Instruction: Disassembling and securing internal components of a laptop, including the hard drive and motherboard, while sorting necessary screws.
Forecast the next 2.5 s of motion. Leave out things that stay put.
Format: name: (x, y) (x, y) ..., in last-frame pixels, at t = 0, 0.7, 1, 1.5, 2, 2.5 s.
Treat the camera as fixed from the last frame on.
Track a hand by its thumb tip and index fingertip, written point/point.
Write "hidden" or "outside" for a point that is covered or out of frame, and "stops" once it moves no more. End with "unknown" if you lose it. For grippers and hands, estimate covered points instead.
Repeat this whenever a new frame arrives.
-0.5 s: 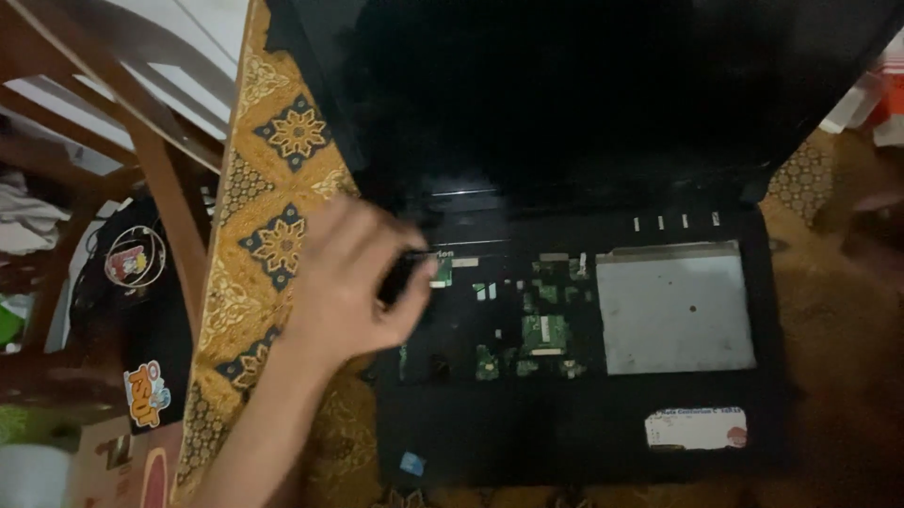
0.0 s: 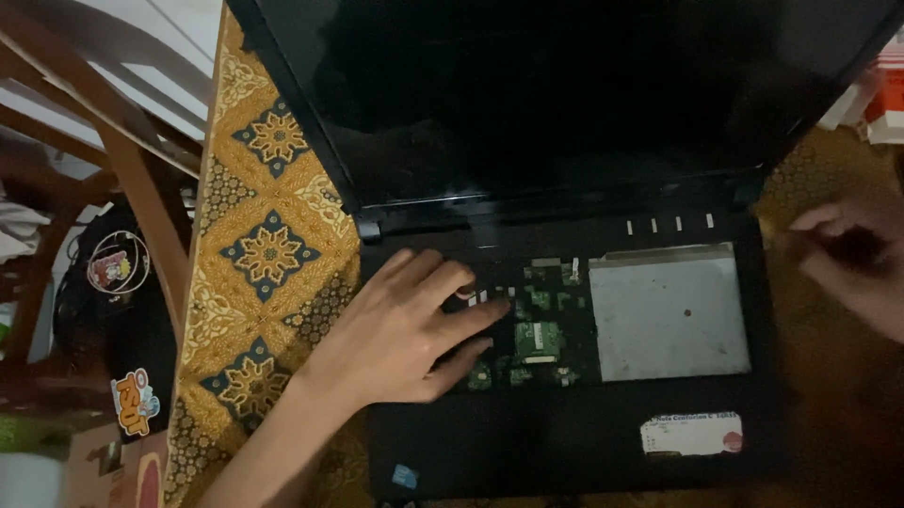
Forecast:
left hand: (486, 340)/(501, 306) (477, 316)/(510, 308) (475, 316)/(505, 307) (473, 308)/(500, 306) (450, 303)/(499, 303) (471, 309)/(500, 301)
right hand: (781, 244)/(786, 231) (844, 146)/(837, 166) outside outside outside outside

